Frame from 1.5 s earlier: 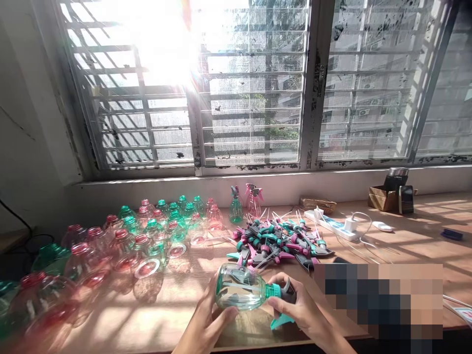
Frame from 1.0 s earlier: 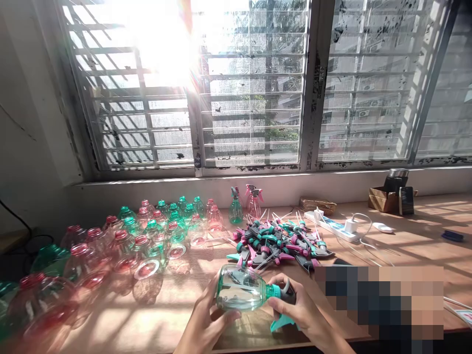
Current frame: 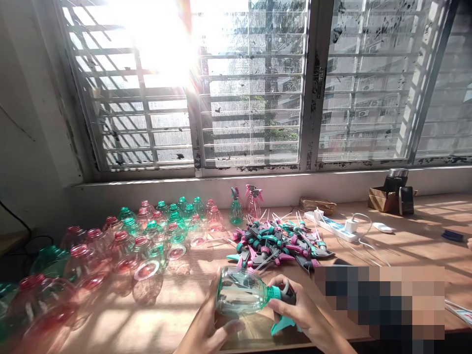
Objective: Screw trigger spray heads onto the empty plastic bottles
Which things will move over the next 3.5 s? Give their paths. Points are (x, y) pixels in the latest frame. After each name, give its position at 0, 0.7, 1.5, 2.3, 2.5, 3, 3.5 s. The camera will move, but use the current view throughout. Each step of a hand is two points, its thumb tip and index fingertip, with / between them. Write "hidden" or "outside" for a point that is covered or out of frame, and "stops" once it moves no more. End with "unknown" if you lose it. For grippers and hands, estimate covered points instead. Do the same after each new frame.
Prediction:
right hand: (269, 301)/(270, 293) (272, 293)/(272, 291) stops

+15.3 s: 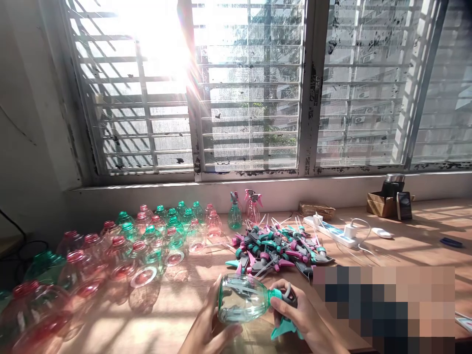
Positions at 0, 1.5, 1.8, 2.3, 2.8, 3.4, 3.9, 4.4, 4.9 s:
clear green plastic bottle: (243, 299) (244, 299) (243, 299) (245, 298) (245, 296) (248, 292) (248, 292) (249, 291) (242, 299)
left hand: (234, 322)/(222, 275) (232, 322)/(222, 276) (233, 320)/(221, 275) (231, 316)/(224, 277) (228, 309)/(229, 281) (227, 307)/(229, 286) (225, 305)/(229, 288) (225, 306)/(229, 287) (223, 313)/(222, 277)
right hand: (270, 299)/(271, 298) (270, 300)/(272, 303) (269, 300)/(270, 303) (271, 295)/(273, 303) (271, 296)/(271, 303) (274, 289)/(276, 302) (276, 286)/(280, 307) (276, 286)/(280, 307) (271, 310)/(269, 301)

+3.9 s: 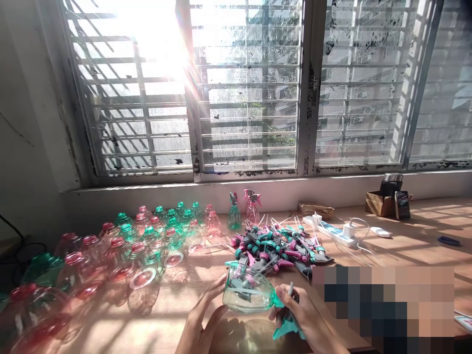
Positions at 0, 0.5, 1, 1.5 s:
clear green plastic bottle: (248, 292) (248, 291) (241, 299) (239, 301)
left hand: (224, 306)/(228, 288) (224, 307)/(228, 288) (223, 314)/(222, 278) (221, 321)/(214, 271)
right hand: (275, 286)/(279, 307) (275, 286)/(279, 307) (270, 310)/(269, 301) (264, 318)/(264, 302)

